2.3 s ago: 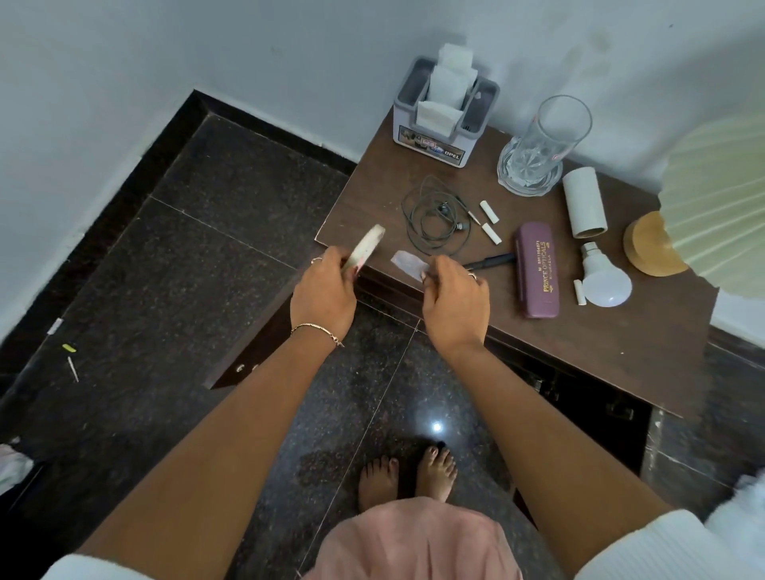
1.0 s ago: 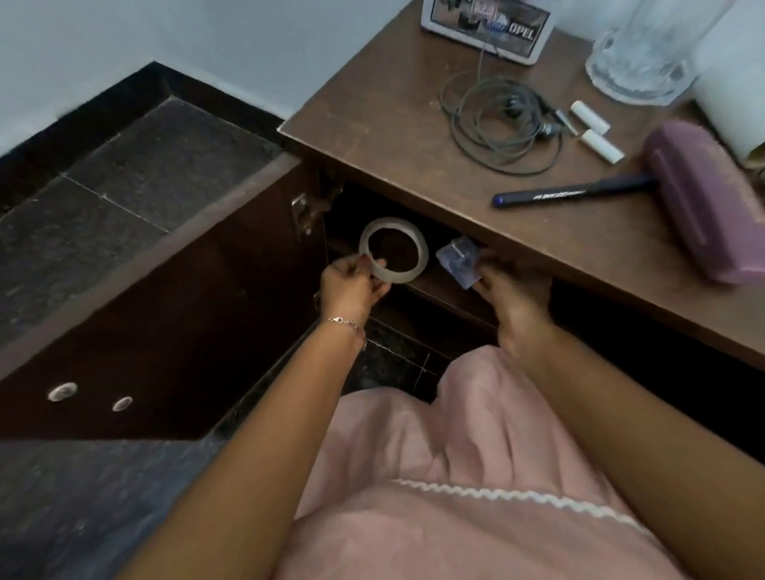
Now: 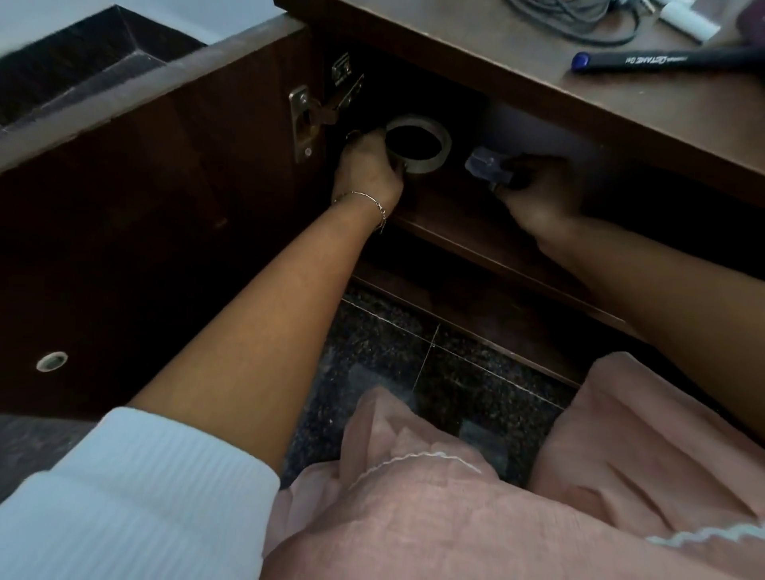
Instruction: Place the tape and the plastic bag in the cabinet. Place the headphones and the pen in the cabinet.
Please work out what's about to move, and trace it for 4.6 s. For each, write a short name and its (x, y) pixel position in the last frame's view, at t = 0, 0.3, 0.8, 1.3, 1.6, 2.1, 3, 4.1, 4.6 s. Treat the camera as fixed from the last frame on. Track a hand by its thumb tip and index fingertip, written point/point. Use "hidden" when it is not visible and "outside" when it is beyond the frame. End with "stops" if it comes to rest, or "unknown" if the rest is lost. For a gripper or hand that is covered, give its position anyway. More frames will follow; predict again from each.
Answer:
coiled gray wired earphones: (574, 17) (574, 17) (574, 17) (574, 17) outside outside outside (495, 235) (482, 238)
black pen with blue tip: (663, 60) (663, 60) (663, 60) (663, 60) (587, 88) outside (621, 257) hidden hidden
left hand: (396, 156)/(386, 133) (413, 168)/(390, 122) (621, 44)/(605, 47) (554, 24)/outside (548, 9)/(536, 0) outside unknown
right hand: (489, 179)/(499, 162) (494, 187)/(504, 166) (580, 160)/(552, 162) (725, 71)/(679, 1) (700, 42)/(660, 9) outside (699, 287)/(701, 285) (619, 246)/(630, 245) (579, 203)/(604, 205)

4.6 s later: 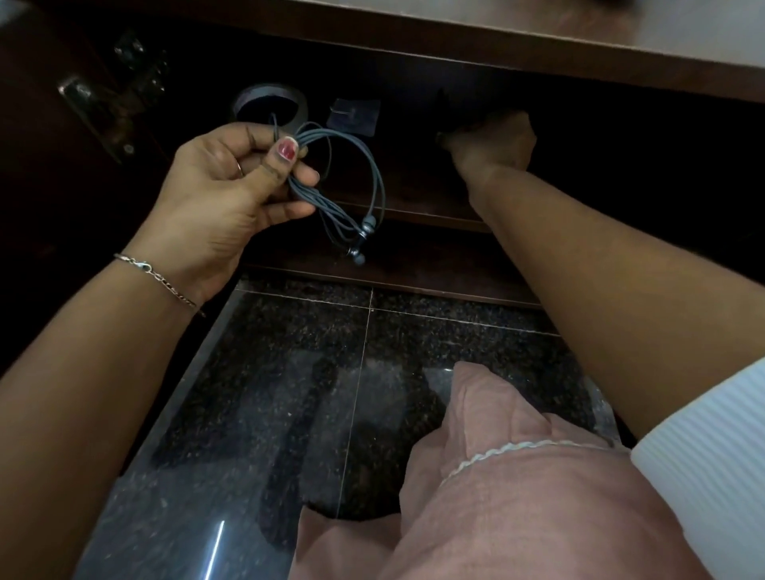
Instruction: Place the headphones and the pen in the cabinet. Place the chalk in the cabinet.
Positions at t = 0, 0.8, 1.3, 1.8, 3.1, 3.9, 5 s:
coiled gray wired earphones: (338, 185) (442, 170) (545, 144) hidden hidden hidden hidden
left hand: (293, 140)/(303, 144) (405, 82)/(413, 94) (491, 99)/(498, 91) (491, 130)/(485, 123) (496, 136)/(507, 137) outside outside
right hand: (441, 126)/(467, 121) (443, 210)/(419, 219) (584, 116)/(568, 114) (567, 124)/(561, 115) (486, 142)/(480, 182) outside outside

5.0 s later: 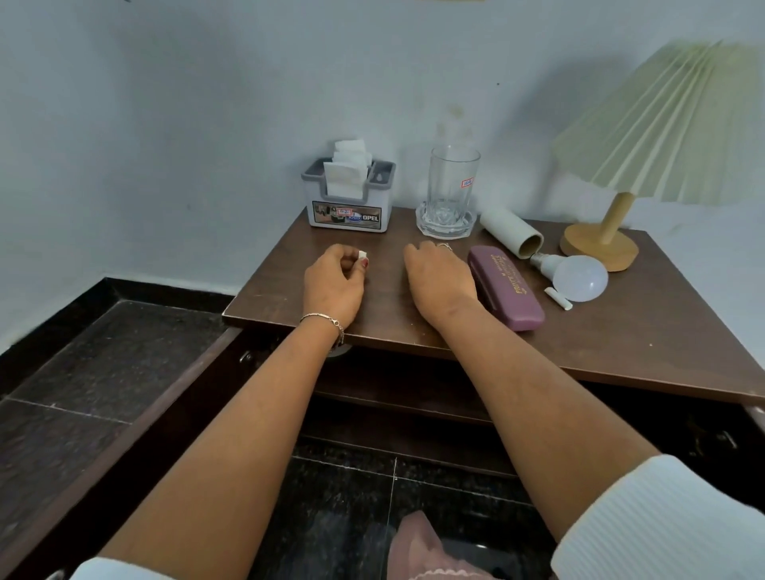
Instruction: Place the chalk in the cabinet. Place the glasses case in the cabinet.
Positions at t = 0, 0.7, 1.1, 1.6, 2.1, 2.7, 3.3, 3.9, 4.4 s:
white chalk piece: hidden (458, 386) (594, 416) (608, 409) (600, 403) stops
white chalk piece: (362, 256) (429, 361) (494, 412) (553, 391) (585, 393) (578, 394) stops
purple glasses case: (506, 287) (506, 287) (506, 287) (506, 287) (506, 287) (506, 287) (506, 287) (491, 278) (377, 380)
left hand: (362, 257)/(361, 254) (429, 361)/(442, 352) (492, 420)/(499, 411) (553, 403)/(549, 388) (585, 390)/(570, 385) (537, 398)/(545, 392) (461, 336)/(461, 334) (427, 316)/(414, 300) (364, 396)/(353, 368)
right hand: (424, 262)/(414, 254) (468, 400)/(461, 376) (593, 426)/(600, 422) (614, 420)/(617, 411) (602, 406)/(610, 407) (585, 420)/(595, 425) (518, 316)/(549, 304) (481, 304)/(522, 269) (353, 441)/(398, 364)

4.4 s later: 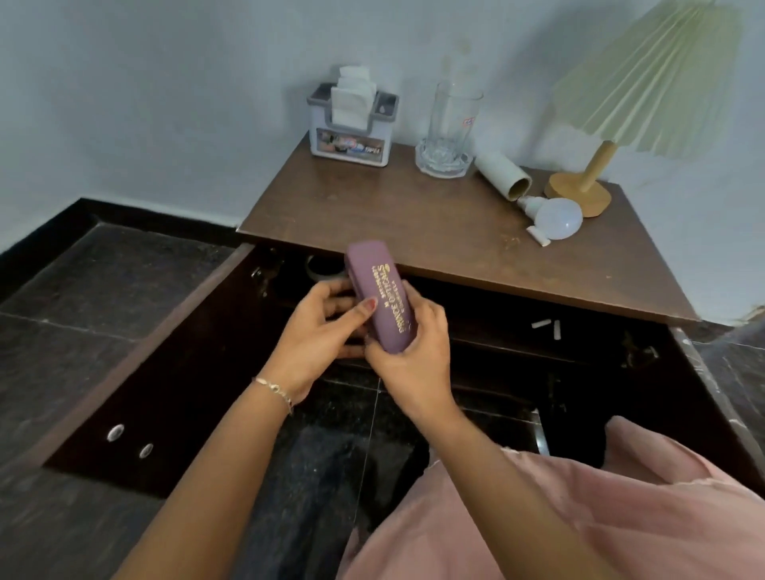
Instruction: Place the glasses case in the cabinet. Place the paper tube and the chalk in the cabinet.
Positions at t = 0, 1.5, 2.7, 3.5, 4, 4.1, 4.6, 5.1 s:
white chalk piece: (538, 236) (538, 236) (538, 236) (537, 236) (537, 237) (535, 237) (532, 220) (522, 230)
purple glasses case: (381, 294) (328, 330) hidden hidden hidden hidden hidden hidden
left hand: (375, 302)/(362, 282) (323, 349)/(315, 345) (309, 329)/(314, 322) (483, 233)/(477, 216) (487, 228)/(487, 212) (489, 227)/(488, 212) (486, 206)/(497, 171) (501, 190)/(544, 172)
right hand: (363, 339)/(401, 280) (334, 355)/(332, 344) (318, 330)/(309, 326) (535, 221)/(540, 208) (546, 234)/(552, 238) (544, 233)/(551, 239) (550, 222)/(550, 216) (538, 226)/(541, 221)

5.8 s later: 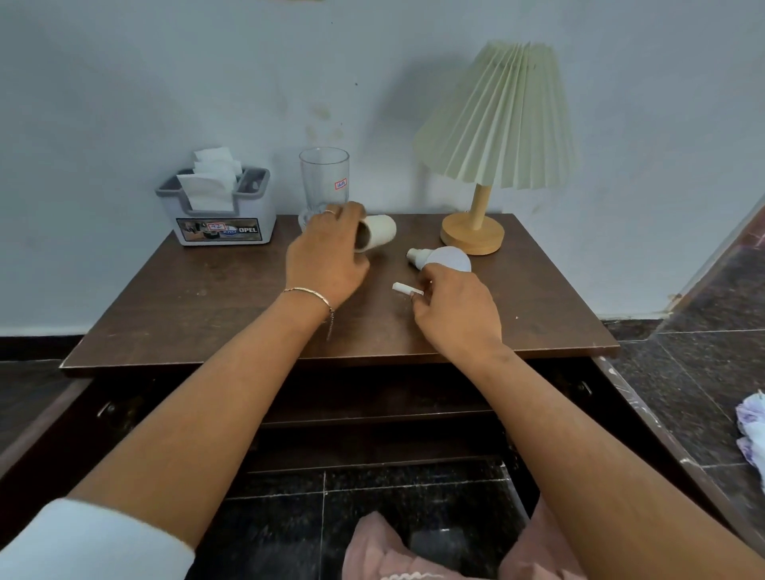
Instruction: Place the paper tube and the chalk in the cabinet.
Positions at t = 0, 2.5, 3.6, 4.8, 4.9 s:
white chalk piece: (408, 289) (336, 417) stops
white paper tube: (368, 233) (298, 412) (296, 415) (288, 432) (288, 432)
left hand: (357, 252)/(360, 215) (305, 418)/(284, 433) (298, 429)/(280, 434) (254, 464)/(252, 457) (244, 450)/(248, 440)
right hand: (417, 285)/(421, 278) (335, 418)/(343, 421) (348, 423)/(354, 416) (268, 471)/(258, 474) (258, 451)/(245, 456)

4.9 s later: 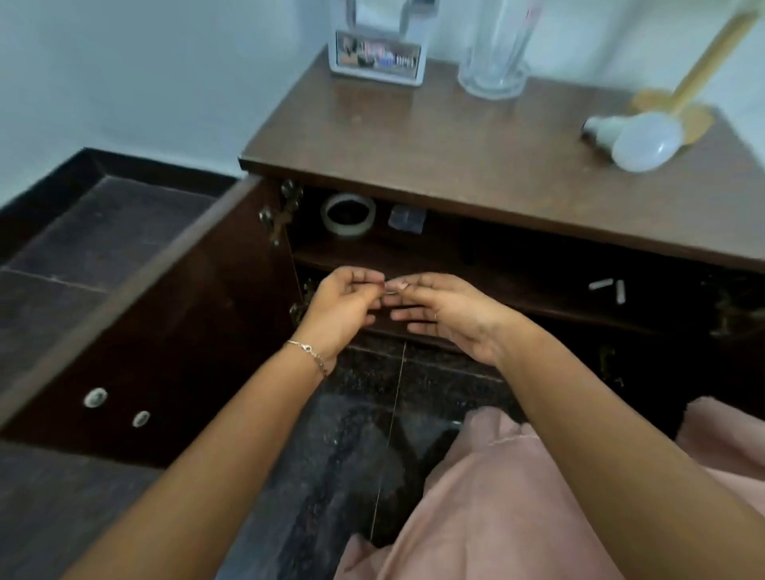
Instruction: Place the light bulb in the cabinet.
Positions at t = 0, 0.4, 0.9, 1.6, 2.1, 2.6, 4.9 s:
white light bulb: (639, 140) (639, 140) (639, 140) (645, 134) (617, 133) (454, 291) (482, 301)
left hand: (382, 281)/(384, 275) (509, 164)/(512, 158) (570, 152)/(562, 137) (560, 150)/(559, 134) (575, 106)/(559, 119) (433, 281)/(431, 274) (468, 323)/(465, 318)
right hand: (397, 284)/(382, 287) (535, 155)/(518, 159) (625, 140)/(714, 116) (628, 150)/(683, 107) (625, 139)/(645, 117) (467, 286)/(464, 281) (474, 307)/(493, 303)

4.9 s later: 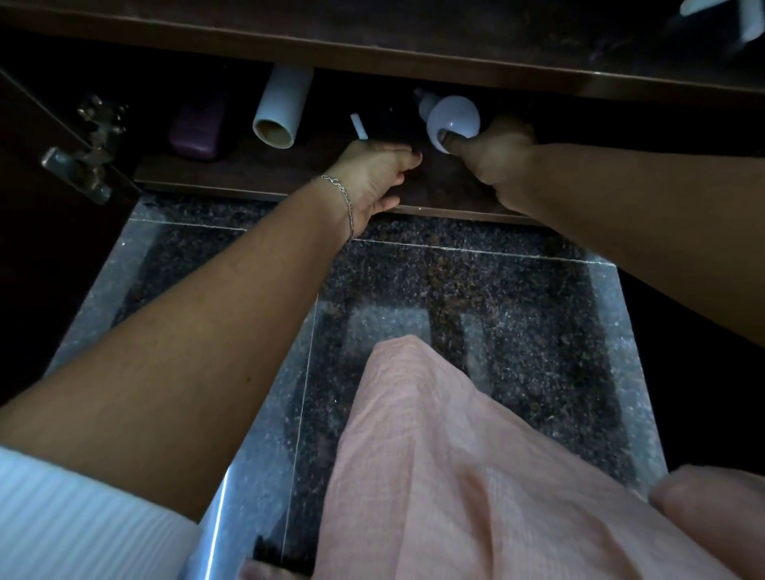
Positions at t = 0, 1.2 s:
left hand: (422, 156)/(419, 152) (368, 134)/(365, 119)
right hand: (435, 129)/(468, 125) (405, 150)/(490, 92)

